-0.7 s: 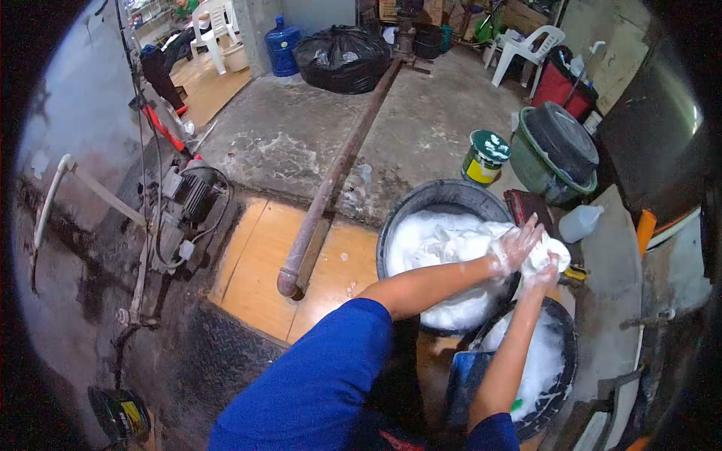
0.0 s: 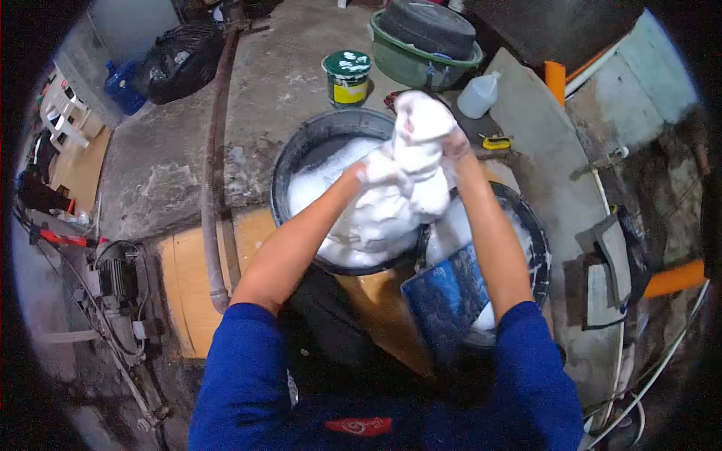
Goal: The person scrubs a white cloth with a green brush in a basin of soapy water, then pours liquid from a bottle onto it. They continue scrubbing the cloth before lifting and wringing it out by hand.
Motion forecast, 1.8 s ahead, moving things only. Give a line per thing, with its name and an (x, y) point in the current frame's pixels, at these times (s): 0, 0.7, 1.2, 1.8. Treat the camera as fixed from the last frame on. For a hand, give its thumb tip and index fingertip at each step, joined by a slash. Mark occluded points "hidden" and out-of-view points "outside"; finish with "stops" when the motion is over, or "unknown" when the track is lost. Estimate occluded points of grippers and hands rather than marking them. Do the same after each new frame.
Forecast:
white soapy cloth: (400, 175) (385, 169) (411, 146) (433, 153)
left hand: (413, 191)/(422, 155) (424, 162)/(414, 124) (421, 167)/(396, 105) (415, 173)/(423, 137)
right hand: (452, 140)/(410, 105) (396, 152)/(386, 141) (405, 134)/(408, 116) (429, 150)/(424, 125)

